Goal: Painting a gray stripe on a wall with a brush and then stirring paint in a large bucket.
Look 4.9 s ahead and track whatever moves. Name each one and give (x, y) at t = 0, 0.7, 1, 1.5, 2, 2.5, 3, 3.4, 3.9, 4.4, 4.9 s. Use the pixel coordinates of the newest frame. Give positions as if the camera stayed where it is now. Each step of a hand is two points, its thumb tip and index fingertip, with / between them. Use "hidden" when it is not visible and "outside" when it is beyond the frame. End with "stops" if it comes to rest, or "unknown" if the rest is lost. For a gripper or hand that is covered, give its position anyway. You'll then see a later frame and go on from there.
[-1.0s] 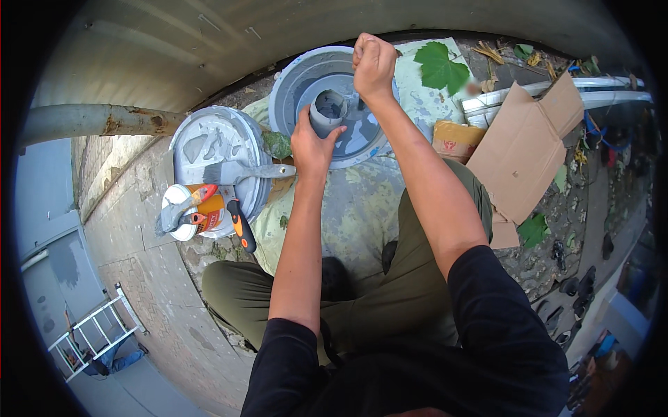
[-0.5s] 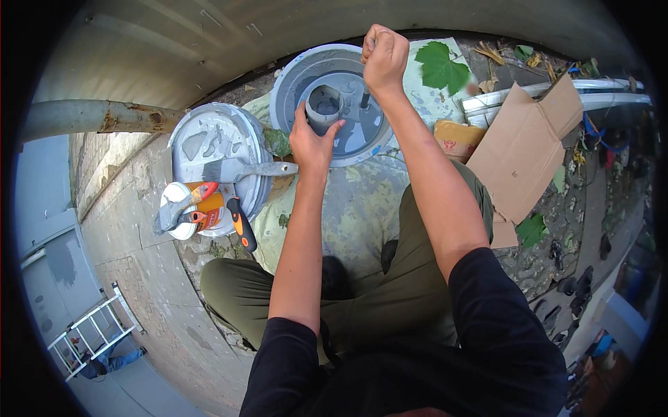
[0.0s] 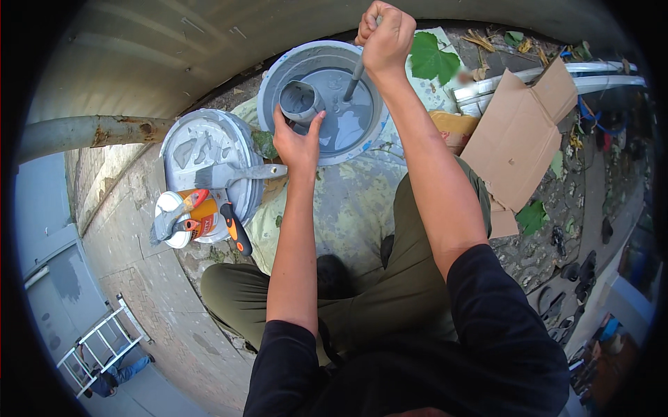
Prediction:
small gray plastic cup: (300, 103) (301, 105) (304, 105) (309, 106) (312, 106) (326, 87) (330, 81) (326, 83) (324, 89) (319, 90) (316, 92)
long gray stirring stick: (358, 69) (380, 51) (385, 51) (378, 60) (365, 85) (417, 40) (382, 47) (367, 44) (378, 40) (387, 41) (401, 45)
right hand: (384, 6)/(374, 31) outside/(431, 6) outside/(434, 7) outside/(402, 23) (388, 19)/(375, 39) outside/(512, 7) outside outside outside outside outside

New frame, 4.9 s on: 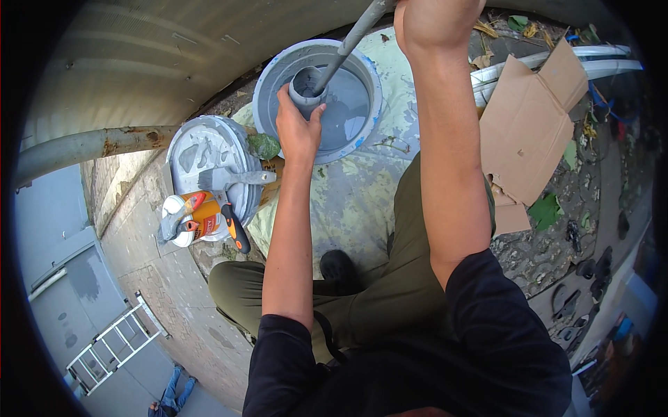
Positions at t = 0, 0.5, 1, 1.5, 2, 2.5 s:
small gray plastic cup: (308, 91) (308, 92) (305, 93) (306, 97) (299, 99) (298, 100)
long gray stirring stick: (352, 40) (348, 39) (345, 36) (334, 34) (371, 25) (405, 10)
left hand: (323, 108)/(293, 86) (321, 107)/(293, 88) (318, 109)/(291, 90) (321, 110)/(286, 90) (320, 113)/(283, 97) (321, 114)/(282, 101)

